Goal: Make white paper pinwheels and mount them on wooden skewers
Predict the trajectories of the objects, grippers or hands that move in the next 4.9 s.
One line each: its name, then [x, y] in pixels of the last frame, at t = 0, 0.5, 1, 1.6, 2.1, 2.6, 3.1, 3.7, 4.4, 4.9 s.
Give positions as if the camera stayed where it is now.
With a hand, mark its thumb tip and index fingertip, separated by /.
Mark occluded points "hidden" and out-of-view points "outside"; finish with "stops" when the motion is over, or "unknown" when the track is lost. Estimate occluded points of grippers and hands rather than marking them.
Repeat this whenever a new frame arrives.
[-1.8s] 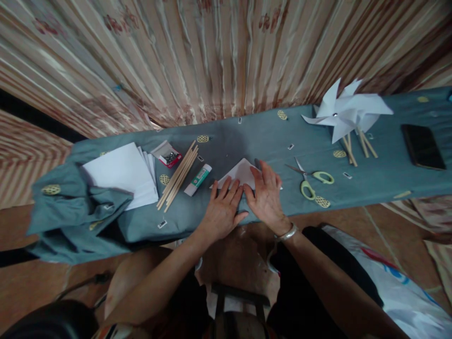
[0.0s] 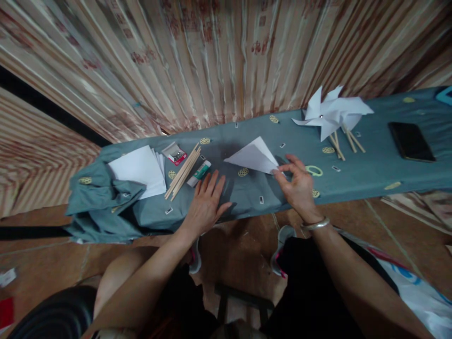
square sheet of white paper: [255, 157] [241, 180] [247, 186] [244, 187] stops
left hand: [229, 202]/[225, 178] [241, 196]/[248, 190] [235, 199]/[241, 198] [232, 201]/[233, 204] [231, 198]/[235, 182] [249, 218]/[247, 192] unknown
right hand: [273, 172]/[273, 173] [251, 206]/[250, 203] [269, 192]/[256, 186] [263, 197]/[259, 200] [258, 185]/[258, 180] [257, 185]/[259, 178] [258, 184]/[260, 178] [257, 183]/[260, 176] [267, 190]/[270, 174] [280, 189]/[276, 175]

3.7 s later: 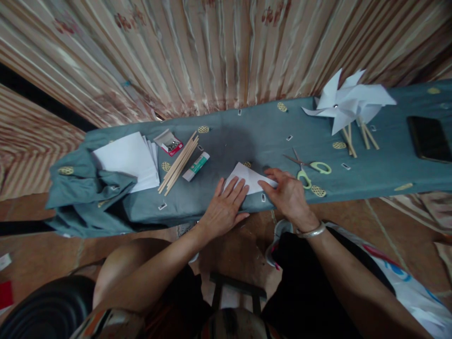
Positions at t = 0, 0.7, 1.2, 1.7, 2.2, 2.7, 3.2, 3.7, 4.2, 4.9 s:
square sheet of white paper: [244, 180] [245, 183] [244, 183] [245, 182] [241, 180] [236, 155] [233, 172] [238, 176] [235, 171] [237, 161]
left hand: [250, 216]/[249, 188] [231, 217]/[234, 193] [212, 219]/[216, 201] [216, 212]/[219, 191] [218, 196]/[216, 175] [213, 165]/[223, 164] [227, 183]/[227, 172] [225, 172]/[230, 173] [223, 168]/[226, 172] [221, 157]/[218, 157]
right hand: [260, 179]/[263, 171] [271, 187]/[275, 169] [284, 186]/[281, 171] [257, 186]/[261, 174] [258, 177]/[259, 177] [254, 173]/[252, 173] [255, 182]/[248, 168] [257, 173]/[252, 164] [257, 197]/[242, 179] [301, 173]/[304, 158]

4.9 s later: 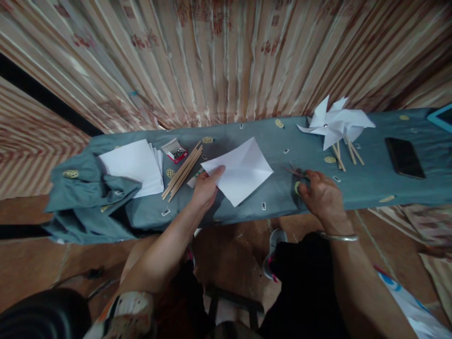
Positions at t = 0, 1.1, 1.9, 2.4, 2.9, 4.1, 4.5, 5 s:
square sheet of white paper: [239, 170] [249, 164] [238, 148] [234, 141] [212, 130] [231, 141] stops
scissors with light green handles: [300, 178] [302, 182] [302, 183] [302, 184] [261, 184] [249, 194] stops
left hand: [226, 166]/[223, 166] [237, 165]/[231, 163] [227, 155]/[220, 152] [221, 149]/[215, 149] [201, 141]/[195, 139] [217, 150]/[213, 147] [220, 149]/[215, 149] [219, 152]/[214, 151]
right hand: [298, 184]/[300, 170] [249, 175]/[251, 170] [308, 192]/[309, 182] [306, 195]/[308, 191] [271, 191]/[264, 190] [257, 206]/[242, 198] stops

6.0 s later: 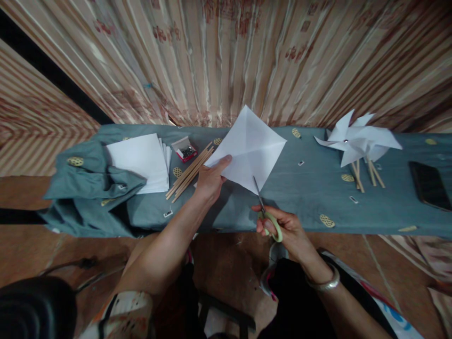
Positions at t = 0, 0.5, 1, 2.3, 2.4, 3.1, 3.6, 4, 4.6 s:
square sheet of white paper: [248, 151] [252, 155] [256, 159] [260, 164] [260, 164] [260, 163] [259, 163] [262, 165] [262, 167]
left hand: [234, 156]/[228, 154] [240, 160]/[232, 156] [242, 162]/[235, 159] [247, 168]/[241, 167] [247, 168]/[241, 167] [247, 168]/[240, 165] [246, 168]/[240, 165] [249, 170]/[243, 168] [249, 170]/[243, 169]
right hand: [261, 221]/[251, 211] [262, 221]/[253, 209] [262, 219]/[253, 209] [263, 217]/[260, 218] [263, 217]/[261, 218] [263, 217]/[261, 219] [263, 220]/[255, 212] [263, 217]/[257, 215] [261, 216]/[256, 217]

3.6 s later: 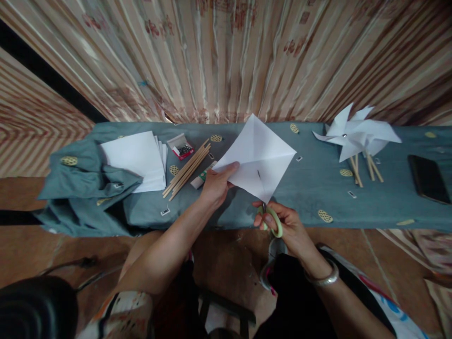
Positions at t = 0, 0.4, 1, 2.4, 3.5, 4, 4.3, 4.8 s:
square sheet of white paper: [256, 159] [259, 162] [259, 163] [278, 182] [235, 142] [242, 146] stops
scissors with light green handles: [267, 205] [268, 206] [266, 204] [321, 179] [267, 196] [255, 204] stops
left hand: [243, 164]/[237, 162] [245, 166]/[240, 164] [245, 166]/[239, 166] [249, 165]/[256, 172] [241, 158]/[232, 150] [246, 163]/[236, 152] [247, 164]/[237, 154] [246, 163]/[238, 157]
right hand: [260, 217]/[252, 209] [260, 213]/[254, 211] [258, 212]/[254, 214] [298, 190]/[303, 181] [260, 205]/[253, 198] [249, 215]/[244, 210] stops

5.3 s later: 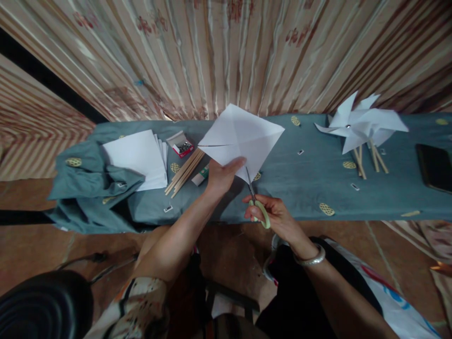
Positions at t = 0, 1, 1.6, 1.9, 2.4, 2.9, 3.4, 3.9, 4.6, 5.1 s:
square sheet of white paper: [240, 142] [238, 142] [238, 142] [247, 147] [249, 150] [251, 151] [252, 153] stops
scissors with light green handles: [254, 199] [254, 198] [256, 196] [258, 195] stops
left hand: [245, 159]/[235, 147] [243, 158]/[236, 152] [242, 162]/[237, 164] [247, 168]/[241, 170] [250, 170]/[243, 174] [251, 171]/[244, 176] [252, 173]/[247, 179] stops

